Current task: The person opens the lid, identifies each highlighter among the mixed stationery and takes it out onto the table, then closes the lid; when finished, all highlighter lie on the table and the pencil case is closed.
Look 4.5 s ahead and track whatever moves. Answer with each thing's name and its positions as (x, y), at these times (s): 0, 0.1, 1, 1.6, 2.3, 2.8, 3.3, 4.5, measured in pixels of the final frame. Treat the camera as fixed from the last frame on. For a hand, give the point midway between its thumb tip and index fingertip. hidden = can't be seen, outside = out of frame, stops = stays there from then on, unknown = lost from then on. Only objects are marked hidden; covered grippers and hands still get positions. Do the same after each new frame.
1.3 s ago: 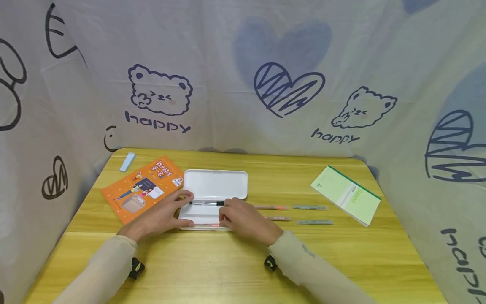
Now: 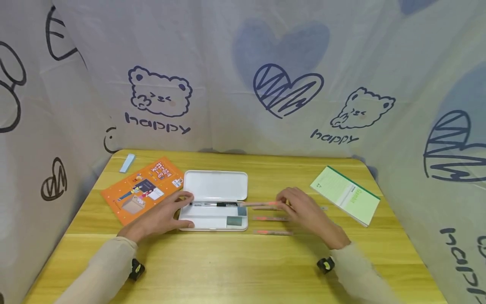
orange highlighter: (263, 203) (275, 206) (324, 229) (319, 234) stops
right hand: (273, 201) (287, 204) (332, 227) (326, 230) (326, 230) (328, 222) (289, 200) (245, 186)

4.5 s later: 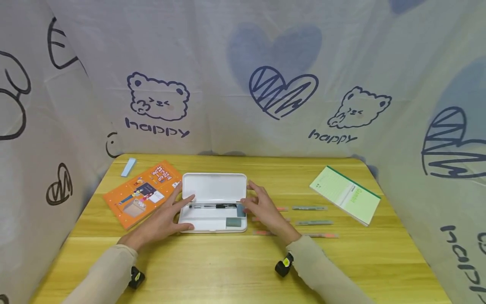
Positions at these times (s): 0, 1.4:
white pencil case: (214, 206) (214, 216)
right hand: (244, 187) (234, 213)

